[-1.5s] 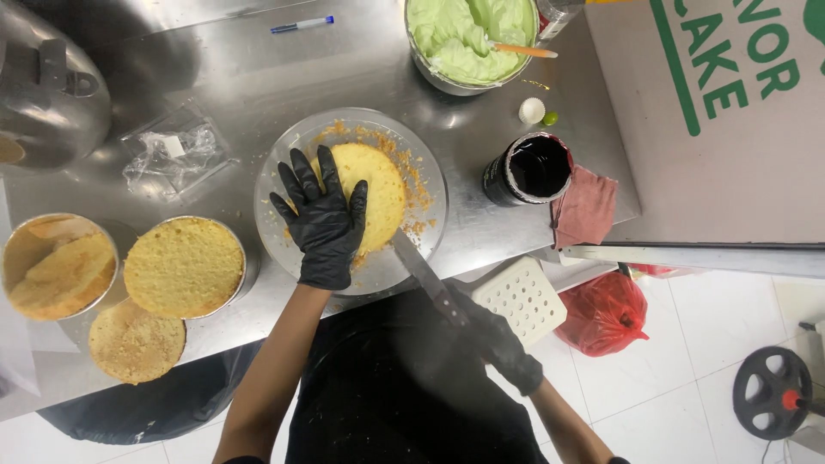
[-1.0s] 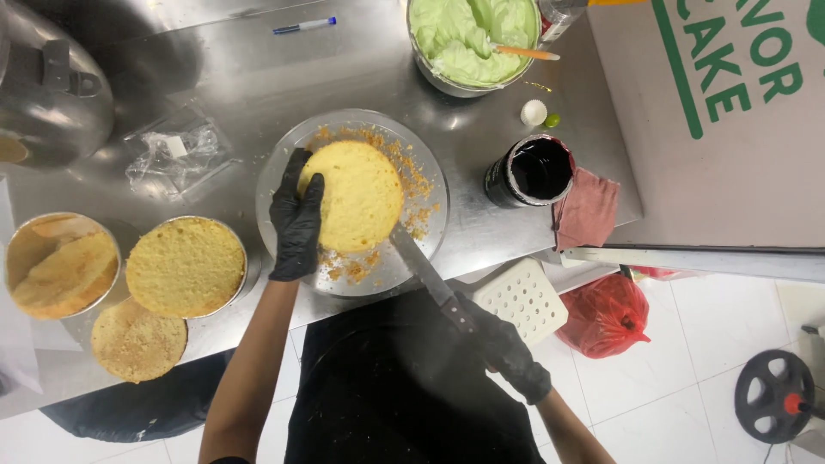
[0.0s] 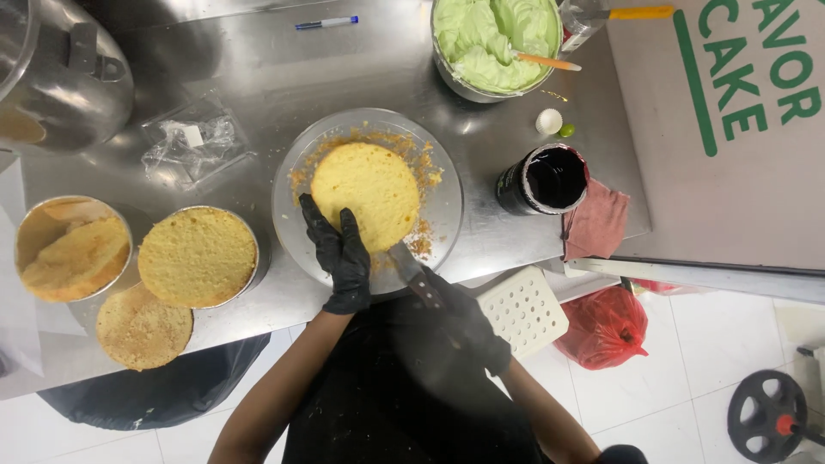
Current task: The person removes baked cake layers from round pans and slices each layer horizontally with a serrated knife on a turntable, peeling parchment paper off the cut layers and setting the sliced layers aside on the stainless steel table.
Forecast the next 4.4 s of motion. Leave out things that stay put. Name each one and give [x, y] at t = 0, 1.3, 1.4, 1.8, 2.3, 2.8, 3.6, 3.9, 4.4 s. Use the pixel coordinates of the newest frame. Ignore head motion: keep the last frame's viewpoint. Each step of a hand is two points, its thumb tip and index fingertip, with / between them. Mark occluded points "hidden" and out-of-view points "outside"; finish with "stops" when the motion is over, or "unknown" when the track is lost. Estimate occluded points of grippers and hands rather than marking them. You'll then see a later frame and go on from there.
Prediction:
serrated knife with wooden handle: [402, 260] [373, 252] [362, 249] [402, 235] [448, 232] [453, 248] [441, 277] [431, 277] [423, 259]
yellow sponge cake layer: [365, 196] [380, 201] [382, 198] [332, 173] [23, 255] [76, 266] stops
sponge cake layer with browned base: hidden [349, 234] [349, 234] [349, 234] [349, 234] [349, 234] [386, 206] [385, 205] [390, 200]
left hand: [345, 214]/[307, 197] [290, 252]/[300, 225] [289, 229]/[330, 210] [319, 197]/[314, 179] outside [374, 238]/[347, 177] [420, 236]/[401, 164] [422, 229]/[396, 161] [410, 260]/[397, 176]
right hand: [443, 307]/[432, 276] [425, 303]/[410, 269] [433, 311]/[411, 278] [471, 323]/[433, 278] [478, 291]/[472, 253] [483, 307]/[478, 269] [456, 319]/[462, 284] [462, 338]/[458, 290] [468, 314]/[462, 285]

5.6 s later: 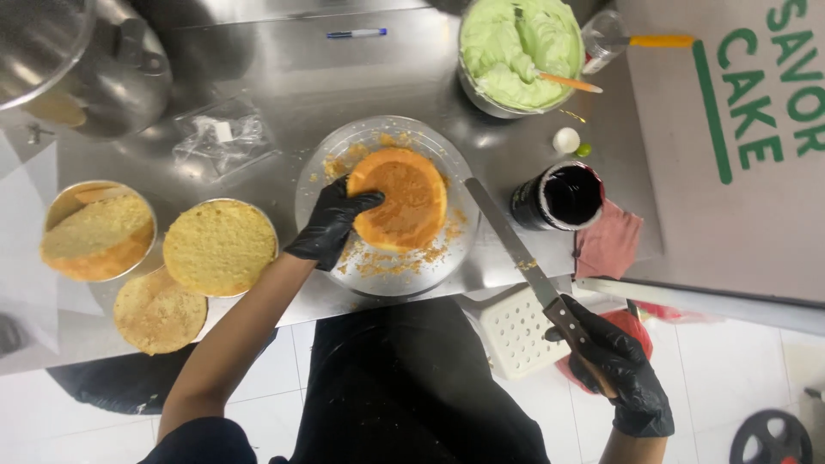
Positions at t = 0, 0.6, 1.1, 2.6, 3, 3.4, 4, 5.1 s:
serrated knife with wooden handle: [536, 280] [502, 250] [497, 230] [448, 263] [441, 264] [409, 274] [301, 316] [470, 244]
sponge cake layer with browned base: [397, 198] [67, 214] [74, 223] stops
left hand: [378, 196]/[380, 176] [26, 219]/[22, 219] [297, 248]/[287, 232] [369, 282]/[386, 270] [307, 271]/[343, 251] [318, 262]/[339, 241] [217, 284]/[220, 255] [282, 299]/[292, 278]
right hand: [580, 348]/[568, 308] [547, 305]/[529, 271] [516, 284]/[518, 247] [473, 315]/[470, 279] [460, 319]/[461, 279] [426, 330]/[429, 292] [344, 359]/[334, 325] [483, 315]/[483, 280]

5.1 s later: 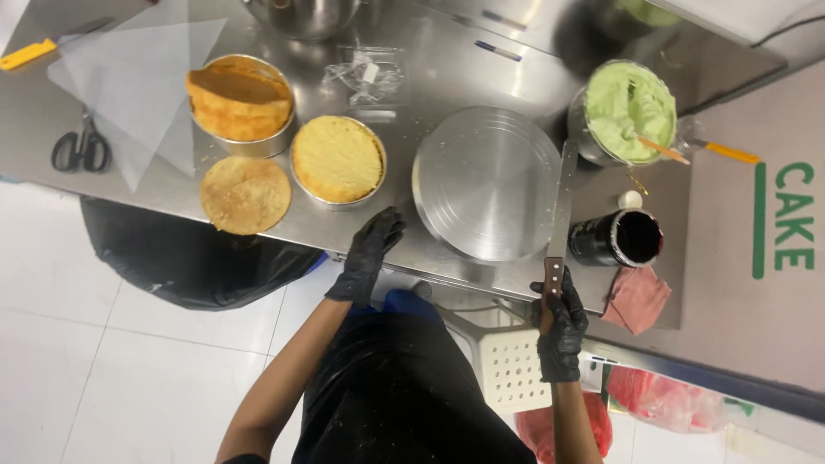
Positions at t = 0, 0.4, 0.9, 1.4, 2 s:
serrated knife with wooden handle: [559, 235] [522, 266] [486, 259] [413, 252] [230, 283]
left hand: [379, 219]/[390, 208] [410, 218]/[433, 221] [416, 218]/[439, 218] [370, 193]/[393, 185] [117, 250]/[108, 240]
right hand: [549, 297]/[557, 270] [525, 315]/[531, 292] [484, 308]/[491, 286] [432, 301]/[433, 275] [288, 310]/[257, 282]

